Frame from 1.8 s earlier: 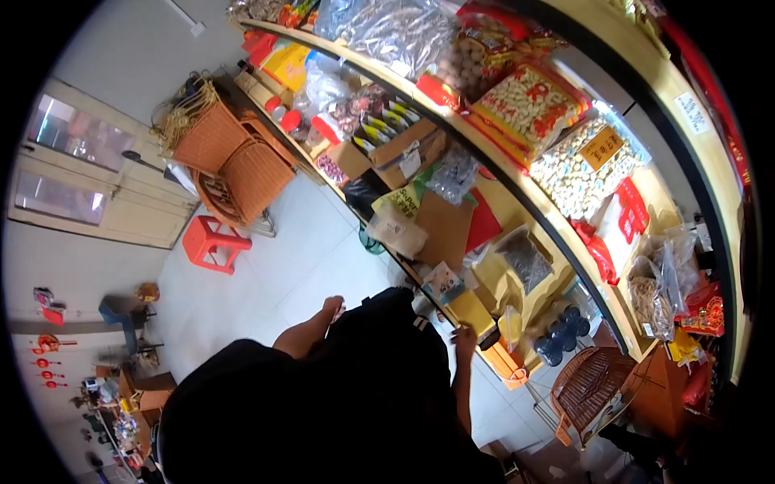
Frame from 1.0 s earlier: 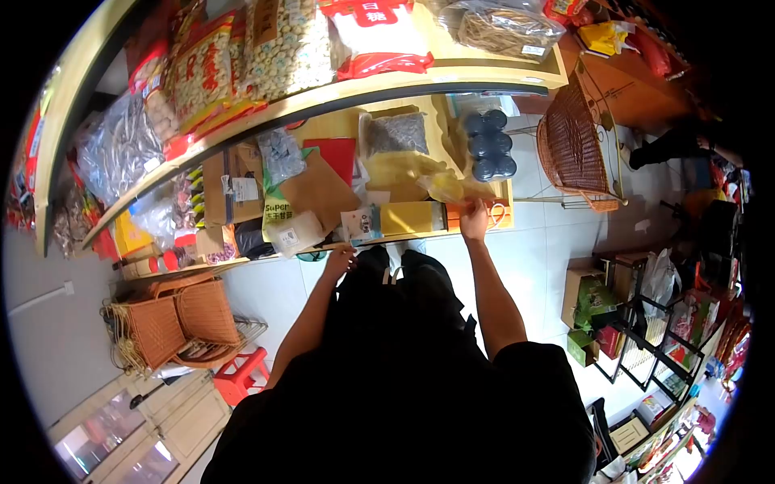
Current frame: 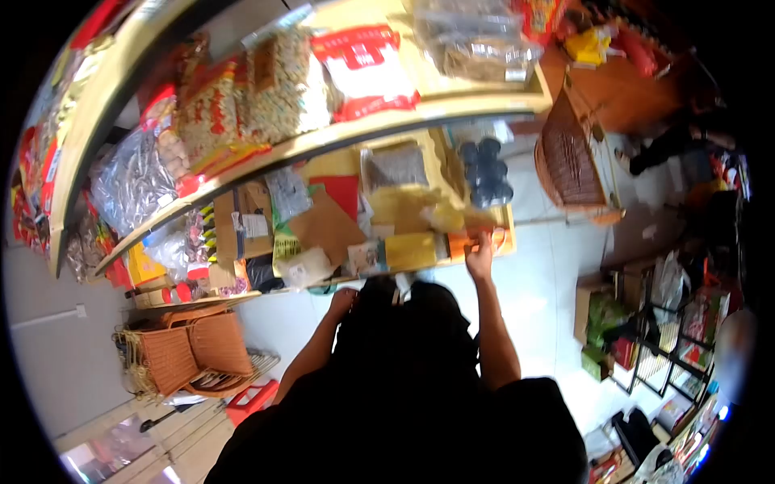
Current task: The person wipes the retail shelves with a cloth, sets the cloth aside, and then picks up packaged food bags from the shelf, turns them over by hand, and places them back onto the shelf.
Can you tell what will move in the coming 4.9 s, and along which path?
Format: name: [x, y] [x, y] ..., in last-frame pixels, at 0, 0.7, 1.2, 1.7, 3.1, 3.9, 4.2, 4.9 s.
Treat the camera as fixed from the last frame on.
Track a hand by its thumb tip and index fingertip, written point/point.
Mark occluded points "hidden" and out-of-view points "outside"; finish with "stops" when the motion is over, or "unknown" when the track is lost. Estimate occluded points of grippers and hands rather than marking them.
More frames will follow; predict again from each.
left hand: [355, 291]/[358, 296] [369, 276]/[367, 277] [368, 284]/[371, 286] [360, 286]/[366, 286] [349, 306]/[349, 312] [345, 301]/[346, 298] [384, 276]/[382, 269] [391, 267]/[384, 262]
right hand: [468, 245]/[471, 233] [438, 244]/[440, 242] [445, 276]/[444, 268] [451, 272]/[451, 265] [429, 273]/[435, 257] [415, 251]/[438, 245] [414, 245]/[434, 233] [421, 267]/[434, 254]

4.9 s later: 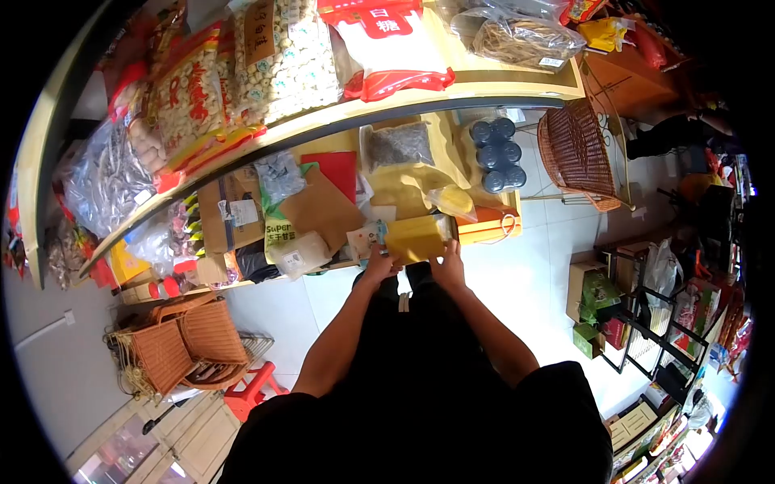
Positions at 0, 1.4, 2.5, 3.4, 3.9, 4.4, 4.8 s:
yellow rectangular food packet: [417, 238] [486, 60] [476, 67] stops
left hand: [397, 254]/[388, 248] [451, 85]/[426, 39] [344, 287]/[343, 285] [361, 264]/[365, 265] [382, 241]/[385, 220] [405, 241]/[401, 217] [408, 243]/[415, 228]
right hand: [430, 254]/[444, 240] [512, 77]/[536, 53] [260, 117]/[183, 122] [388, 211]/[379, 206] [428, 247]/[445, 232] [425, 249]/[440, 235] [425, 261]/[443, 252]

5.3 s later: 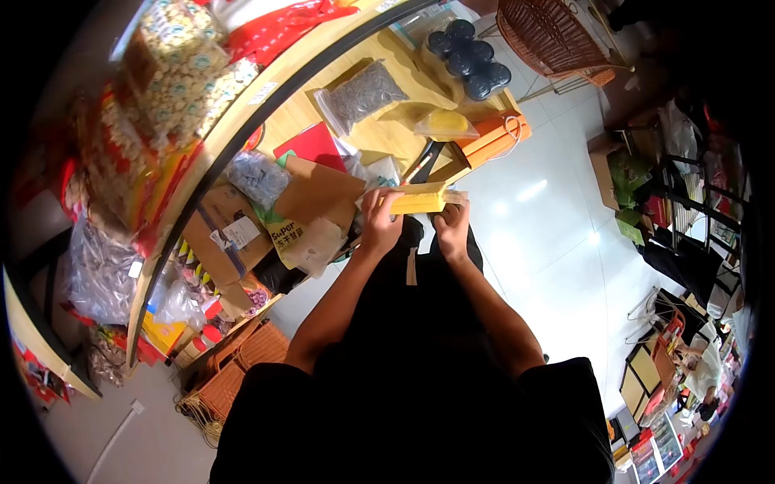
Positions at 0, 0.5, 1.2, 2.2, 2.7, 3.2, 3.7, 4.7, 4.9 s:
yellow rectangular food packet: [418, 200] [445, 30] outside outside outside outside outside outside outside
left hand: [398, 208]/[402, 192] [396, 79]/[403, 8] outside outside outside outside outside unknown
right hand: [438, 215]/[450, 193] [480, 74]/[522, 29] outside outside outside outside outside [248, 47]/[237, 59] [181, 195]/[173, 197]

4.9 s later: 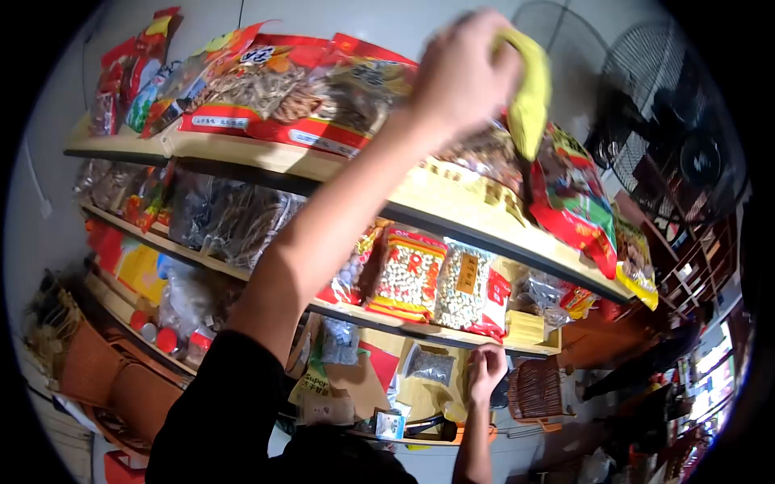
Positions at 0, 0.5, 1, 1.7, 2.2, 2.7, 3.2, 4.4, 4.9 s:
yellow and gray cleaning cloth: [528, 91] [342, 389] [373, 399] [260, 169] [253, 175] [280, 182] [434, 225] [443, 230] [399, 203]
left hand: [515, 48]/[511, 38] [266, 421]/[270, 411] [231, 375]/[235, 367] [115, 139]/[115, 136] [113, 138]/[114, 139] [116, 137]/[119, 136] [160, 130]/[160, 122] [243, 136]/[242, 138] [243, 133]/[245, 137]
right hand: [480, 351]/[480, 349] [342, 398]/[350, 389] [350, 409]/[375, 396] [226, 170]/[236, 159] [213, 168]/[237, 159] [238, 173]/[265, 165] [407, 213]/[429, 206] [415, 213]/[434, 212] [361, 215]/[378, 196]

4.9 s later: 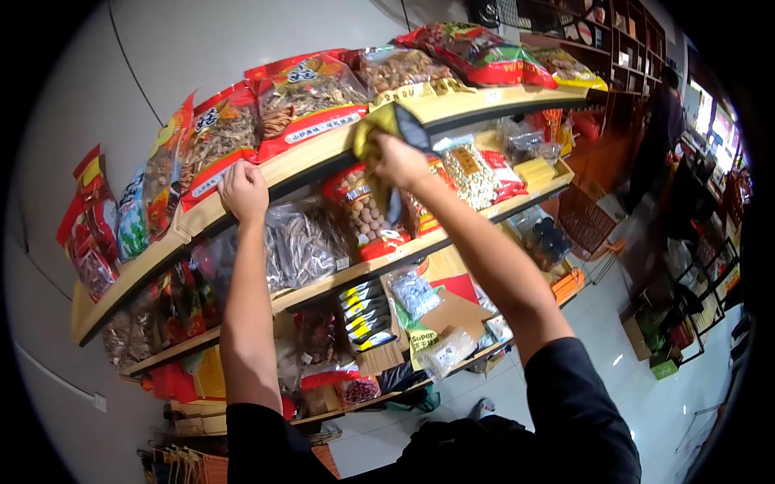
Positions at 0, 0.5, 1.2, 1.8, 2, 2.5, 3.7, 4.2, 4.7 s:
yellow and gray cleaning cloth: [387, 136] [370, 138] [329, 150] [304, 164] [346, 148] [329, 169] [464, 141] [367, 165] [334, 174]
left hand: [248, 166]/[250, 168] [247, 164]/[249, 167] [248, 162]/[250, 167] [249, 164]/[249, 168] [247, 166]/[248, 169] [262, 181]/[245, 162] [267, 191]/[249, 164] [267, 198]/[250, 165] [268, 198]/[252, 165]
right hand: [372, 156]/[372, 139] [354, 165]/[356, 150] [318, 176]/[322, 161] [307, 193]/[310, 181] [348, 168]/[351, 156] [325, 181]/[323, 164] [442, 126]/[449, 107] [366, 178]/[362, 144] [328, 188]/[332, 160]

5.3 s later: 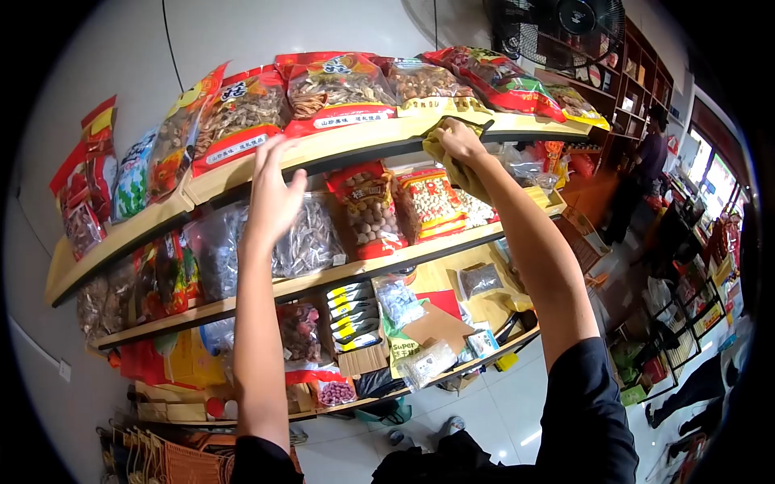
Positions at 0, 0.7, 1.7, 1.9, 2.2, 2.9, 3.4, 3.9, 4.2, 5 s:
yellow and gray cleaning cloth: [451, 145] [417, 149] [423, 148] [444, 147] [427, 153] [419, 157] [407, 159] [393, 163] [397, 160] [389, 166]
left hand: [297, 170]/[293, 140] [589, 451]/[607, 433] [331, 153]/[336, 130] [313, 156]/[320, 132] [314, 156]/[321, 136] [318, 157]/[322, 154] [319, 152]/[323, 154] [319, 155]/[325, 155] [317, 156]/[317, 154] [317, 156]/[317, 149]
right hand: [436, 132]/[442, 129] [405, 129]/[415, 134] [417, 126]/[422, 133] [436, 124]/[440, 131] [417, 128]/[425, 134] [414, 127]/[424, 137] [402, 127]/[409, 135] [387, 129]/[395, 139] [391, 126]/[398, 133] [377, 133]/[387, 136]

